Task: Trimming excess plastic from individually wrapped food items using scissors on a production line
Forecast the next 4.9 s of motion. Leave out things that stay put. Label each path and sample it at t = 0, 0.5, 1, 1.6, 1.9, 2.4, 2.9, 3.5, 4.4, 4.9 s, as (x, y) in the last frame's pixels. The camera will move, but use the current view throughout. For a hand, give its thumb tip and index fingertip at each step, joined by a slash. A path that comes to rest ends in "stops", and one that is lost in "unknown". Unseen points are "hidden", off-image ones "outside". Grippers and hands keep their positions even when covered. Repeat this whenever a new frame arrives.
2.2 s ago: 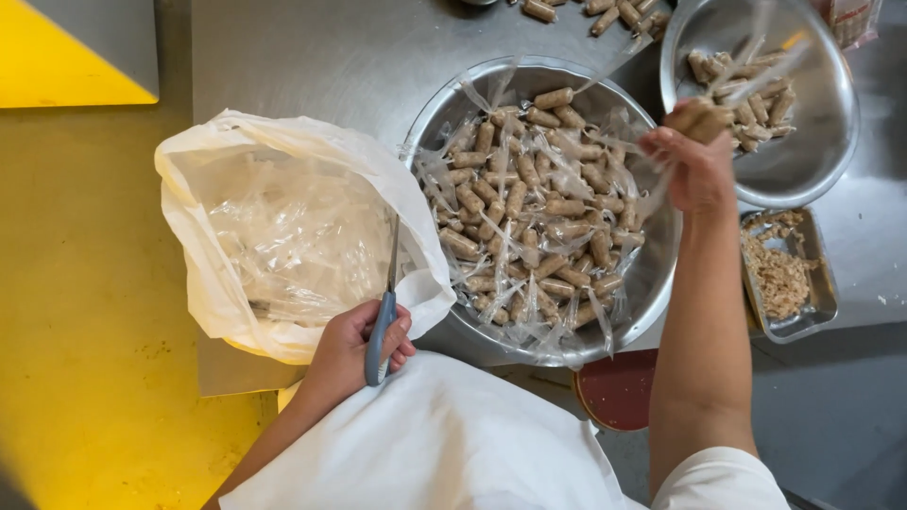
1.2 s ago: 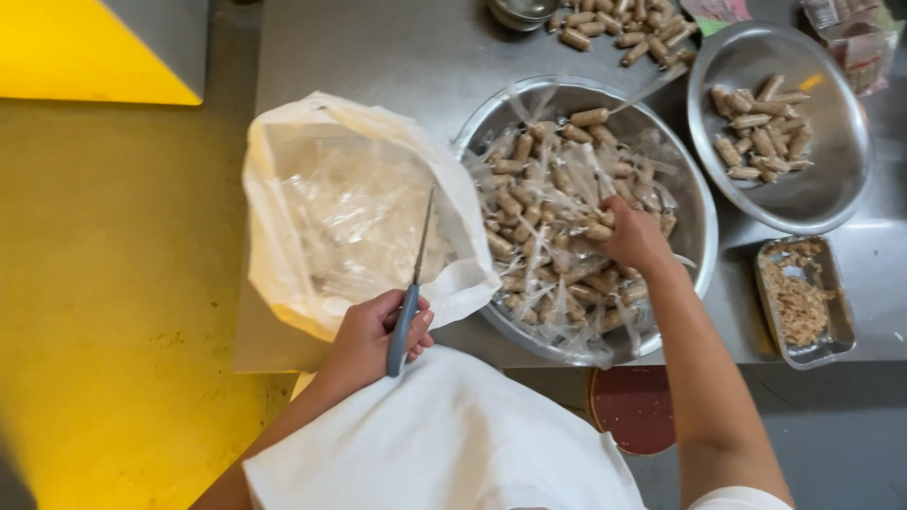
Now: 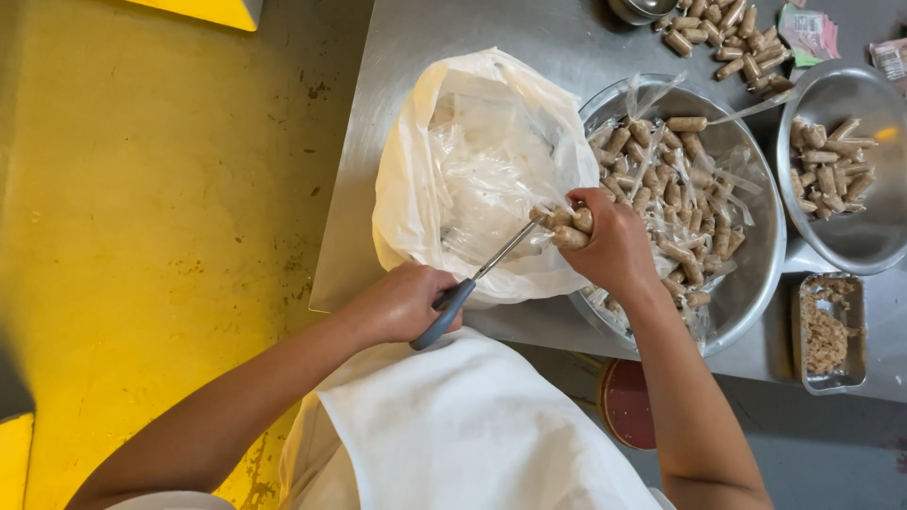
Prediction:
gray-handled scissors: (466, 286) (480, 289) (480, 287) (468, 264) (525, 308) (524, 298) (507, 287) (510, 281) (525, 278) (520, 272)
bunch of wrapped brown rolls: (570, 225) (587, 202) (564, 215) (555, 230) (668, 163) (641, 178) (630, 180) (617, 185) (623, 201) (608, 201)
left hand: (465, 322)/(451, 312) (473, 330)/(475, 328) (473, 323)/(471, 317) (477, 293)/(472, 298) (530, 346)/(530, 349) (536, 332)/(529, 340) (522, 312)/(519, 323) (524, 307)/(521, 315) (532, 306)/(533, 315) (529, 302)/(528, 312)
right hand: (560, 244)/(570, 203) (584, 210)/(604, 182) (568, 210)/(578, 189) (564, 221)/(565, 201) (656, 162)/(644, 148) (629, 172)/(626, 153) (611, 172)/(615, 157) (597, 179)/(606, 164) (603, 195)/(621, 184) (579, 200)/(601, 189)

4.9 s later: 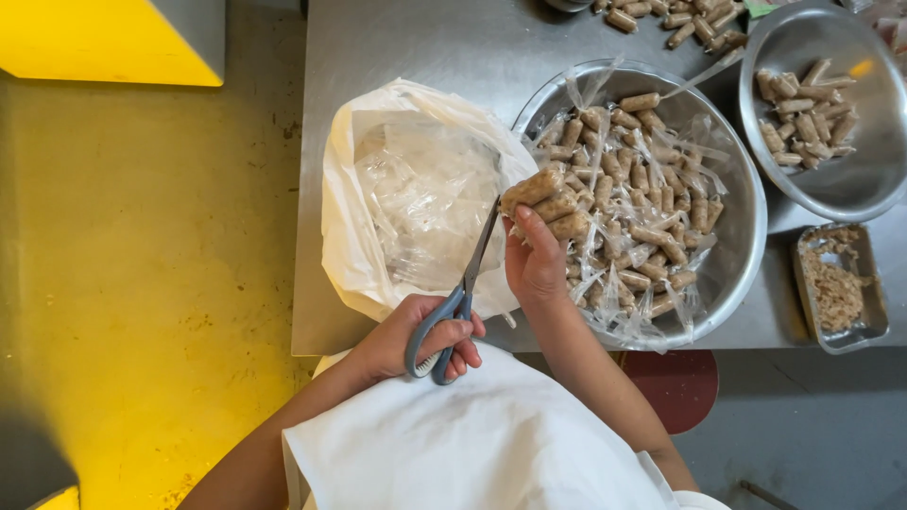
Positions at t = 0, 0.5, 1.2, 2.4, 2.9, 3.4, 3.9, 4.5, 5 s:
gray-handled scissors: (461, 296) (402, 277) (402, 243) (408, 257) (412, 281) (428, 291) (431, 293) (441, 290) (446, 291)
bunch of wrapped brown rolls: (546, 204) (893, 67) hidden hidden hidden hidden hidden hidden hidden
bunch of wrapped brown rolls: hidden hidden hidden hidden (642, 178) (627, 241) (682, 258) (740, 234) (679, 242)
left hand: (472, 326)/(477, 335) (419, 298)/(427, 309) (425, 268)/(422, 261) (431, 281)/(426, 269) (434, 305)/(427, 289) (443, 318)/(434, 299) (445, 320)/(436, 300) (455, 316)/(441, 294) (459, 317)/(445, 295)
right hand: (516, 208)/(538, 194) outside (477, 301)/(449, 275) (573, 193)/(599, 183) (616, 194)/(626, 176) (616, 260)/(626, 229) (680, 264)/(678, 237) (726, 240)/(731, 206) (654, 245)/(679, 241)

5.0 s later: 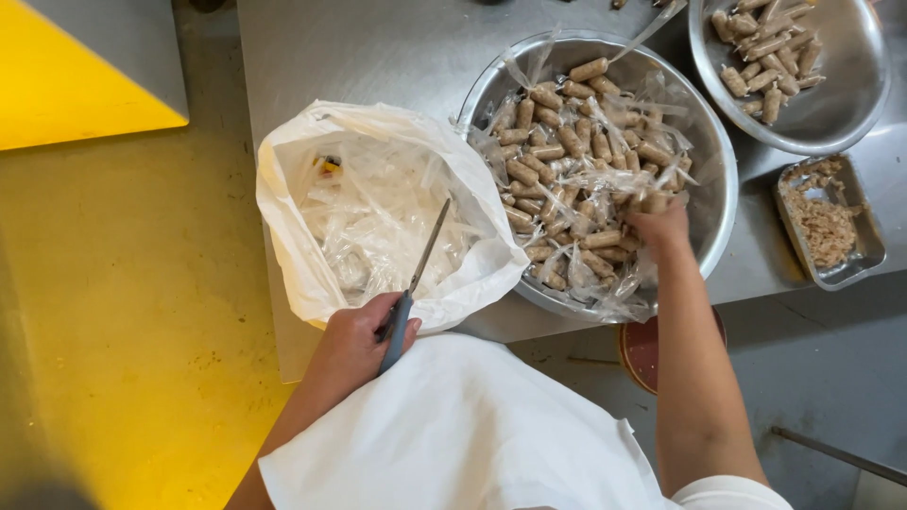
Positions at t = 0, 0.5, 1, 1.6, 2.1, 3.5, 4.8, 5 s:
gray-handled scissors: (405, 300) (415, 295) (415, 294) (421, 278) (433, 306) (380, 328) stops
bunch of wrapped brown rolls: (652, 205) (658, 182) (649, 207) (645, 160) (574, 157) (456, 218) (446, 227) (439, 241)
left hand: (420, 325)/(407, 304) (427, 319)/(414, 299) (427, 319)/(418, 300) (434, 304)/(423, 282) (441, 343)/(436, 310) (385, 363)/(391, 346) (386, 367)/(391, 358) (386, 367)/(392, 355)
right hand: (627, 214)/(653, 205) (640, 202)/(660, 183) (628, 228)/(643, 200) (644, 173)/(653, 146) (537, 200)/(558, 144) (466, 220)/(446, 198) (449, 208)/(444, 201) (440, 218)/(434, 216)

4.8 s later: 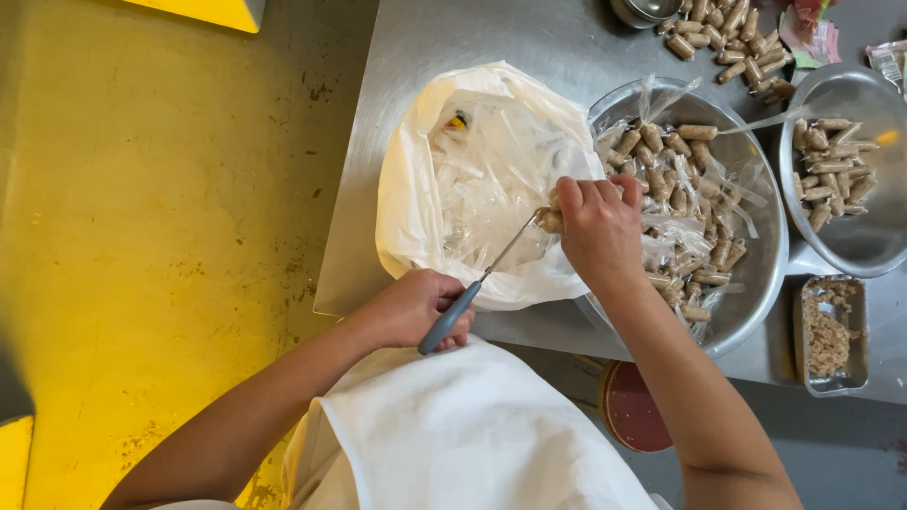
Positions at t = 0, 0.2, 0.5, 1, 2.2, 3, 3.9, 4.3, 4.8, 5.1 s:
gray-handled scissors: (472, 290) (475, 286) (468, 290) (464, 276) (518, 291) (513, 284) (508, 278) (507, 270) (469, 264) (504, 256)
bunch of wrapped brown rolls: (556, 217) (547, 227) (548, 232) (582, 211) (610, 182) (607, 184) (610, 195) (605, 199) outside hidden
left hand: (473, 324)/(473, 318) (471, 324)/(472, 316) (468, 326)/(460, 319) (480, 308)/(476, 313) (529, 322)/(524, 329) (527, 312)/(522, 320) (524, 312)/(523, 314) (519, 294)/(518, 302) (488, 278)/(486, 289) (521, 276)/(519, 285)
right hand: (564, 201)/(565, 193) (556, 207)/(553, 202) (554, 212)/(552, 207) (559, 208)/(572, 191) (609, 168)/(606, 160) (611, 166)/(607, 168) (609, 177)/(612, 178) (603, 186)/(611, 186) (879, 207)/(905, 224) (709, 257)/(710, 255)

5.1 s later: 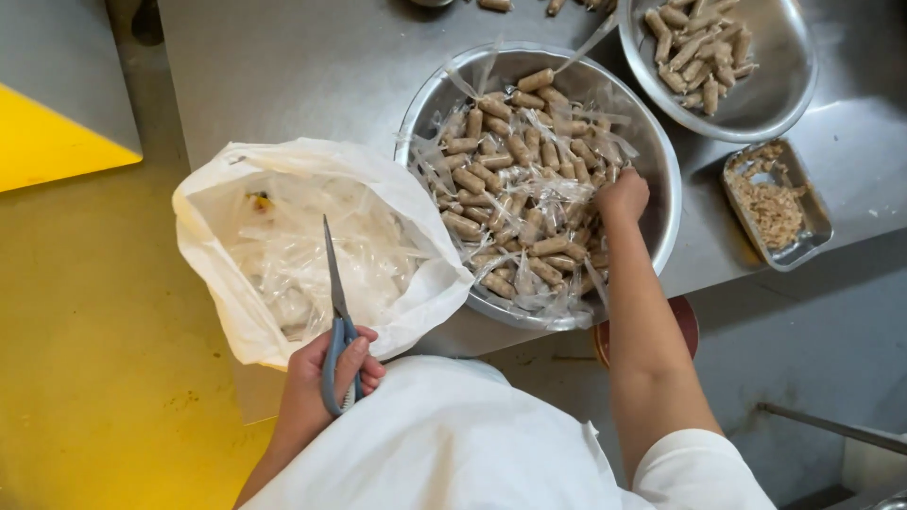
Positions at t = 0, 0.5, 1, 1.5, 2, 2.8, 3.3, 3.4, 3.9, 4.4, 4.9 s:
gray-handled scissors: (342, 324) (391, 301) (417, 309) (417, 299) (421, 290) (358, 321) (358, 352) (354, 357) (341, 361) (341, 366) (326, 366)
bunch of wrapped brown rolls: hidden (549, 261) (574, 216) (614, 154) (636, 88) (562, 115) (424, 241) (412, 250) (396, 255) (396, 261) (399, 267)
left hand: (364, 337)/(375, 342) (414, 314)/(422, 321) (439, 320)/(444, 324) (442, 310)/(446, 314) (445, 305)/(447, 304) (385, 347)/(381, 329) (366, 390)/(357, 374) (362, 395)/(355, 381) (349, 400)/(345, 381) (346, 405)/(347, 391) (339, 404)/(340, 399)
right hand: (612, 192)/(613, 189) (561, 262)/(553, 253) (577, 211)/(564, 200) (604, 162)/(616, 155) (599, 119)/(619, 78) (533, 134)/(553, 94) (412, 285)/(393, 219) (399, 295)/(380, 234) (384, 293)/(383, 234) (399, 288)/(385, 249) (410, 275)/(383, 253)

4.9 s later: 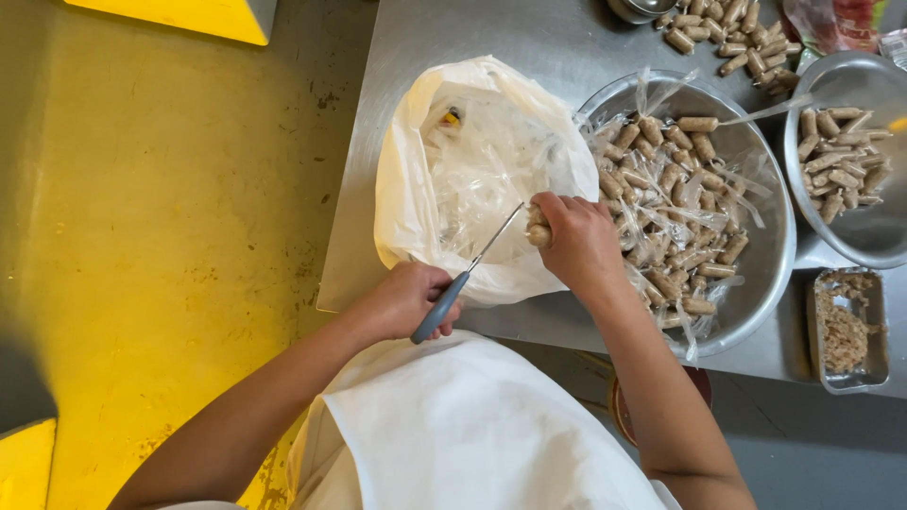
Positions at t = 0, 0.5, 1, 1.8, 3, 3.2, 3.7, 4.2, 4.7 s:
gray-handled scissors: (461, 280) (461, 276) (531, 308) (513, 289) (513, 285) (501, 285) (485, 276) (483, 267) (535, 264)
bunch of wrapped brown rolls: (543, 227) (547, 229) (635, 163) (611, 177) (596, 199) (602, 198) (616, 208) outside hidden
left hand: (463, 317)/(457, 315) (457, 310)/(456, 306) (538, 348)/(535, 355) (526, 320)/(520, 330) (522, 312)/(527, 324) (513, 309)/(516, 323) (498, 296)/(497, 308) (496, 292)/(496, 302) (550, 287)/(548, 294)
right hand: (546, 239)/(537, 209) (553, 230)/(539, 205) (645, 151)/(642, 142) (621, 160)/(621, 161) (604, 179)/(605, 186) (613, 181)/(614, 188) (628, 195)/(628, 202) (821, 208)/(836, 211) (700, 261)/(697, 243)

